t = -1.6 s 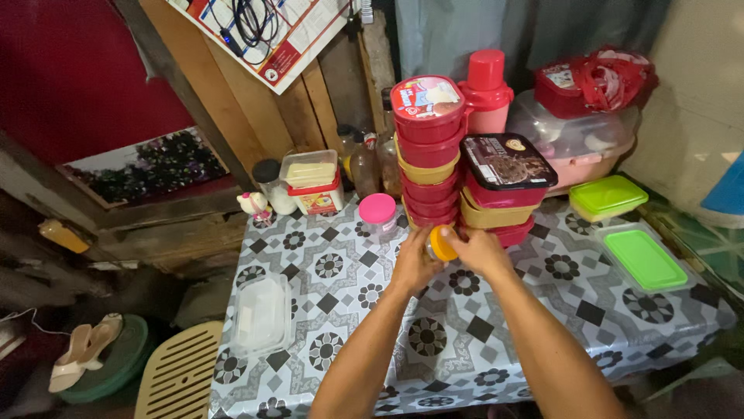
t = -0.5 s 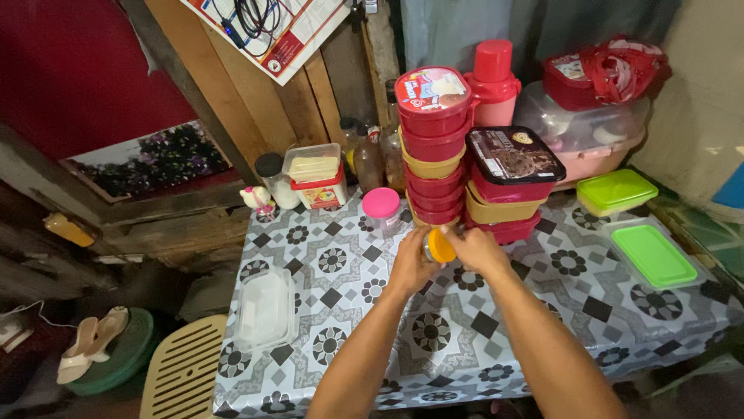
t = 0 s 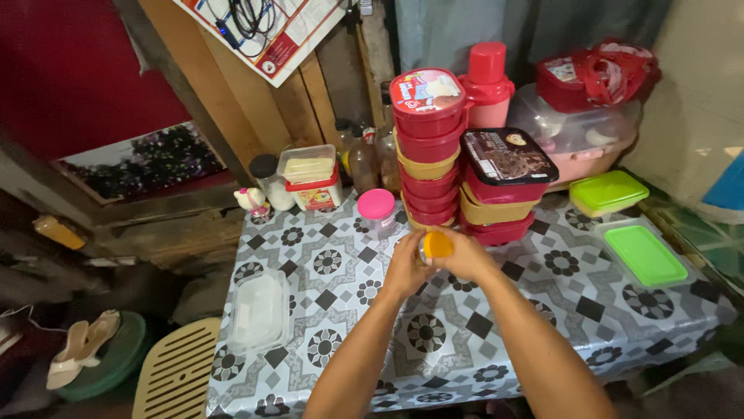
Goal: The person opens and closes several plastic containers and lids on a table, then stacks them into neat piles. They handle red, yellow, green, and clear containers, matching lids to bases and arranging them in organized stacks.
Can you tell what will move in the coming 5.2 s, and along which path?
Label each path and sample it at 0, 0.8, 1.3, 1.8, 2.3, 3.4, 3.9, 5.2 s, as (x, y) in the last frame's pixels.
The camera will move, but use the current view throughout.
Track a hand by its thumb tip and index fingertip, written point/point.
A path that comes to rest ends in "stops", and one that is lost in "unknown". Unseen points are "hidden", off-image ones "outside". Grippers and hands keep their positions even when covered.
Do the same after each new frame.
small jar with yellow lid: (435, 247) (435, 247) (415, 248) (404, 243) (392, 240) (384, 235) stops
left hand: (435, 269)/(422, 232) (435, 269)/(421, 233) (423, 268)/(406, 232) (408, 262)/(390, 230) (406, 253)/(380, 228) (390, 245)/(368, 223) (383, 239)/(370, 228) (302, 272)/(297, 257)
right hand: (430, 263)/(434, 226) (428, 258)/(434, 229) (418, 232)/(428, 259) (399, 248)/(417, 227) (405, 228)/(417, 250) (393, 245)/(399, 222) (380, 240)/(395, 227) (334, 263)/(337, 246)

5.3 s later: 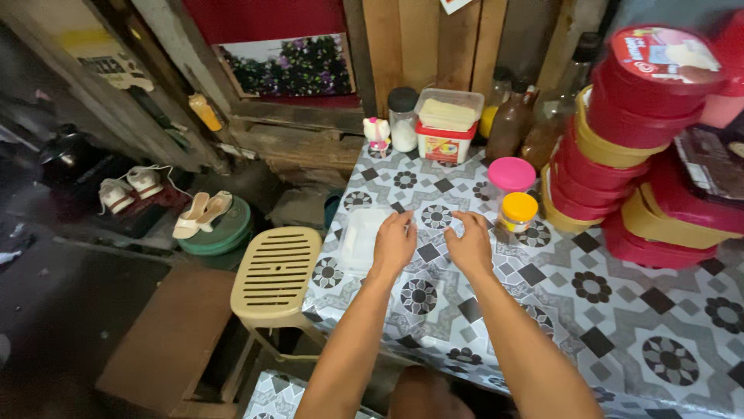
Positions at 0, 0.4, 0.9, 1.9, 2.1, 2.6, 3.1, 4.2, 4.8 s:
small clear rectangular container: (365, 237) (365, 237) (370, 237) (384, 225) (393, 205) (426, 202) (482, 217) (567, 267) (569, 275)
left hand: (413, 225)/(411, 212) (385, 230)/(378, 218) (377, 244)/(379, 234) (371, 225)/(370, 206) (393, 224)/(382, 197) (441, 240)/(419, 198) (468, 234)/(452, 208) (547, 271)/(546, 257) (548, 280)/(545, 262)
right hand: (447, 229)/(455, 213) (414, 238)/(416, 221) (390, 250)/(386, 237) (391, 237)/(395, 220) (398, 223)/(405, 209) (434, 222)/(444, 206) (506, 236)/(501, 217) (599, 286)/(598, 274) (604, 295)/(605, 285)

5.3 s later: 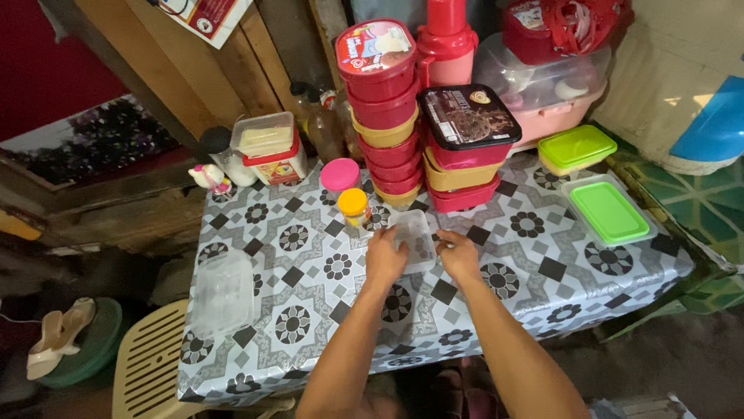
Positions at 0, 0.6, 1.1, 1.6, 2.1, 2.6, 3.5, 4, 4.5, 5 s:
green rectangular lid: (608, 211) (608, 211) (608, 211) (611, 208) (578, 208) (582, 207) (568, 200) (528, 204) (493, 208) (475, 221)
clear rectangular lid: (607, 209) (607, 209) (607, 209) (608, 207) (575, 207) (572, 207) (578, 214) stops
left hand: (404, 243)/(394, 224) (506, 227)/(499, 203) (564, 224)/(559, 207) (583, 234)/(587, 212) (570, 234)/(569, 216) (563, 226)/(565, 216) (555, 219)/(541, 206) (513, 219)/(504, 204) (478, 221)/(466, 208) (460, 229)/(454, 202)
right hand: (440, 249)/(440, 235) (508, 226)/(512, 213) (569, 226)/(573, 205) (594, 233)/(636, 202) (574, 237)/(595, 209) (571, 228)/(603, 208) (561, 226)/(587, 202) (544, 216)/(554, 199) (519, 214)/(524, 197) (498, 213)/(500, 199)

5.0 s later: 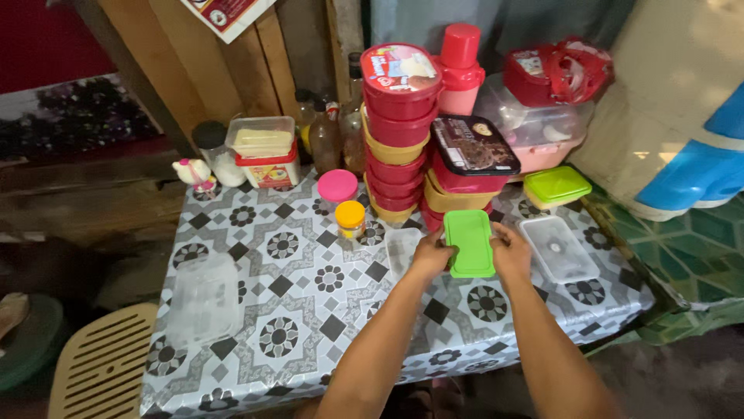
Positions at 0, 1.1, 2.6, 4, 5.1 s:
green rectangular lid: (468, 243) (409, 248) (408, 252) stops
left hand: (457, 250)/(451, 223) (392, 252)/(390, 245) (392, 255)/(387, 244) (392, 260)/(382, 234) (403, 281)/(382, 235)
right hand: (492, 238)/(494, 225) (429, 247)/(426, 231) (425, 247)/(424, 233) stops

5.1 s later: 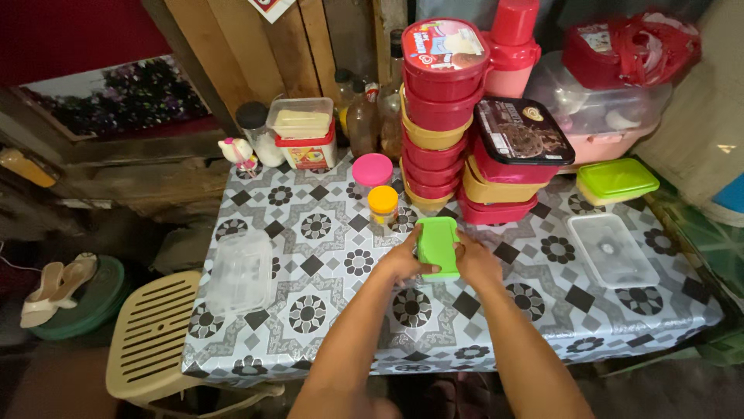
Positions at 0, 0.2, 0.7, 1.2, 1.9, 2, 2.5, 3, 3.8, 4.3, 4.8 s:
small clear rectangular container: (437, 255) (440, 258) (438, 256) (439, 255) (428, 260) (421, 265) (372, 265) (346, 244) (337, 219) (340, 206) (341, 196)
green rectangular lid: (437, 247) (440, 249) (438, 249) (439, 249) (428, 253) (421, 257) (372, 256) (346, 234) (337, 211) (340, 198) (341, 189)
left hand: (435, 274)/(415, 225) (435, 262)/(423, 230) (436, 262)/(424, 232) (439, 262)/(427, 232) (411, 255)/(406, 254) (403, 258)/(400, 259) (352, 261)/(350, 261) (328, 244)/(328, 239) (341, 235)/(324, 220) (343, 223)/(328, 207) (343, 213)/(328, 197)
right hand: (458, 245)/(459, 230) (457, 248)/(461, 229) (448, 247)/(453, 230) (450, 250)/(450, 235) (450, 260)/(450, 244) (440, 266)/(442, 247) (401, 275)/(400, 251) (381, 267)/(382, 244) (348, 254)/(352, 227) (347, 240)/(354, 213) (344, 233)/(354, 207)

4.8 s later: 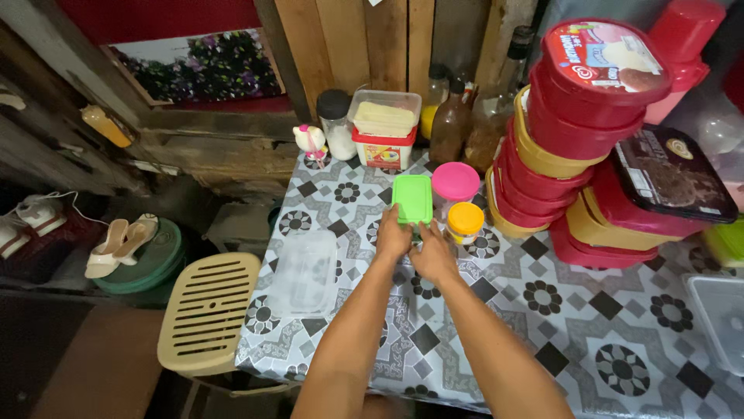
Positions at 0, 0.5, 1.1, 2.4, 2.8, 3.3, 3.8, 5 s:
larger clear rectangular container: (305, 274) (305, 274) (305, 274) (304, 269) (313, 265) (359, 251) (396, 250) (487, 265)
left hand: (410, 225)/(395, 205) (401, 257)/(392, 241) (369, 279)/(357, 263) (277, 281)/(272, 270) (290, 276)/(285, 269) (335, 273)/(327, 258) (376, 276)/(364, 249) (464, 298)/(453, 263)
right hand: (411, 249)/(424, 221) (415, 270)/(424, 245) (385, 284)/(387, 261) (332, 289)/(336, 269) (340, 290)/(347, 268) (387, 278)/(393, 254) (426, 284)/(429, 260) (516, 301)/(521, 277)

